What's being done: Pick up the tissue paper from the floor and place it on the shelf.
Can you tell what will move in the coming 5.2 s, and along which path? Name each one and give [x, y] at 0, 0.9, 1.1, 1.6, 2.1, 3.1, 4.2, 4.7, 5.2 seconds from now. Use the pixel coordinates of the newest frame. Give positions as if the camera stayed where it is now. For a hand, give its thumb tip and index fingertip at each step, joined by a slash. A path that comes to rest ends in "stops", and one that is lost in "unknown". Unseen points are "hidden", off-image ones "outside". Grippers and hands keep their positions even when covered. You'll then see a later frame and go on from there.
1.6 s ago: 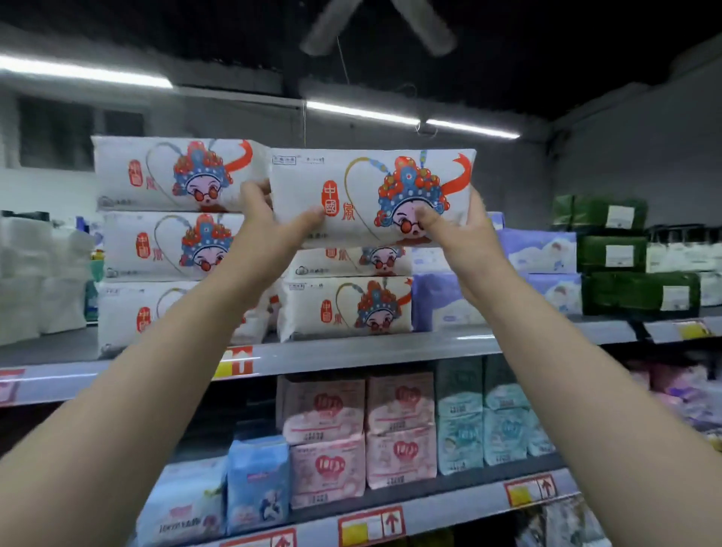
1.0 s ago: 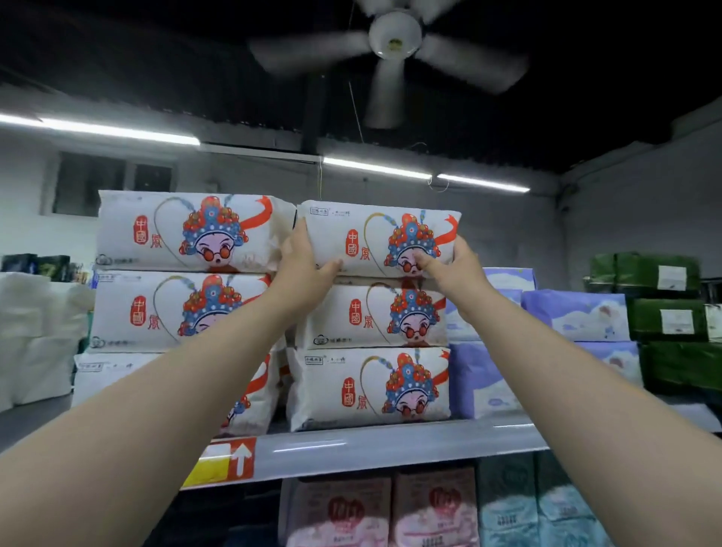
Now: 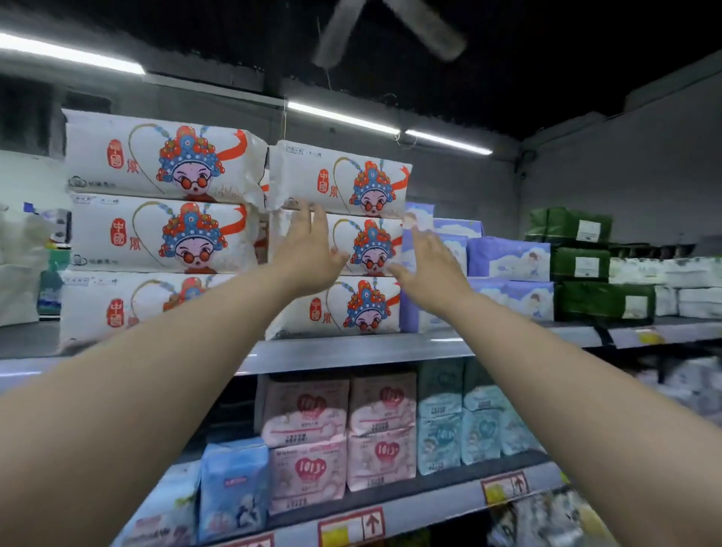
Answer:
left hand: [346, 249]/[314, 197] outside outside outside outside unknown
right hand: [386, 261]/[412, 224] outside outside unknown

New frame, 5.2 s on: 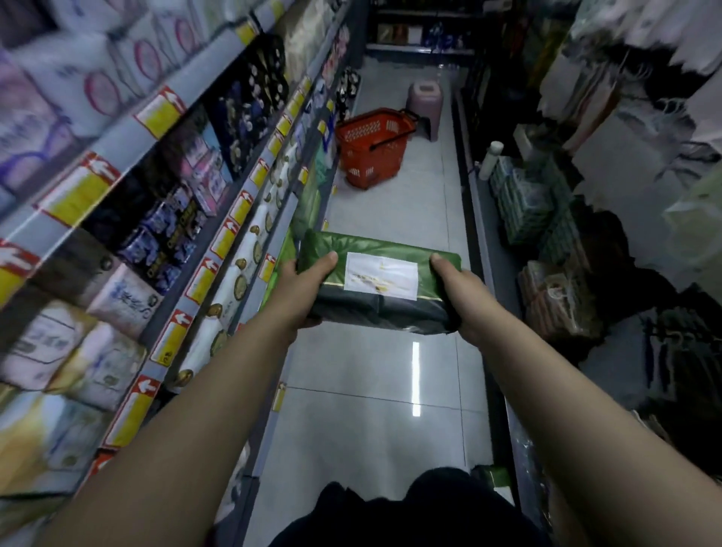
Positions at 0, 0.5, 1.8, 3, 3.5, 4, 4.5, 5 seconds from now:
green tissue pack with white label: [381, 282] [285, 151] hidden hidden hidden hidden hidden hidden
left hand: [331, 249]/[312, 256] [202, 141]/[195, 154] unknown
right hand: [430, 257]/[429, 273] [334, 101]/[330, 113] unknown

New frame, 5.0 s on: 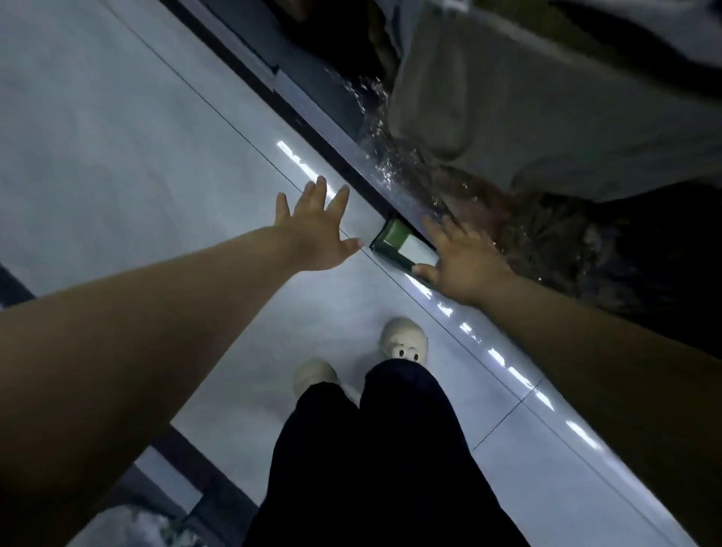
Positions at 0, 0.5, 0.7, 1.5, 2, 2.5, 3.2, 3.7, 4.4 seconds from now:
green tissue pack with white label: [407, 250] [407, 250] [412, 266] hidden hidden hidden hidden hidden hidden
left hand: [361, 236]/[344, 180] [393, 262]/[375, 242] [398, 256]/[384, 248] outside/[32, 313] unknown
right hand: [411, 262]/[428, 210] [428, 290]/[455, 293] [431, 270]/[449, 284] [260, 228]/[278, 229] unknown

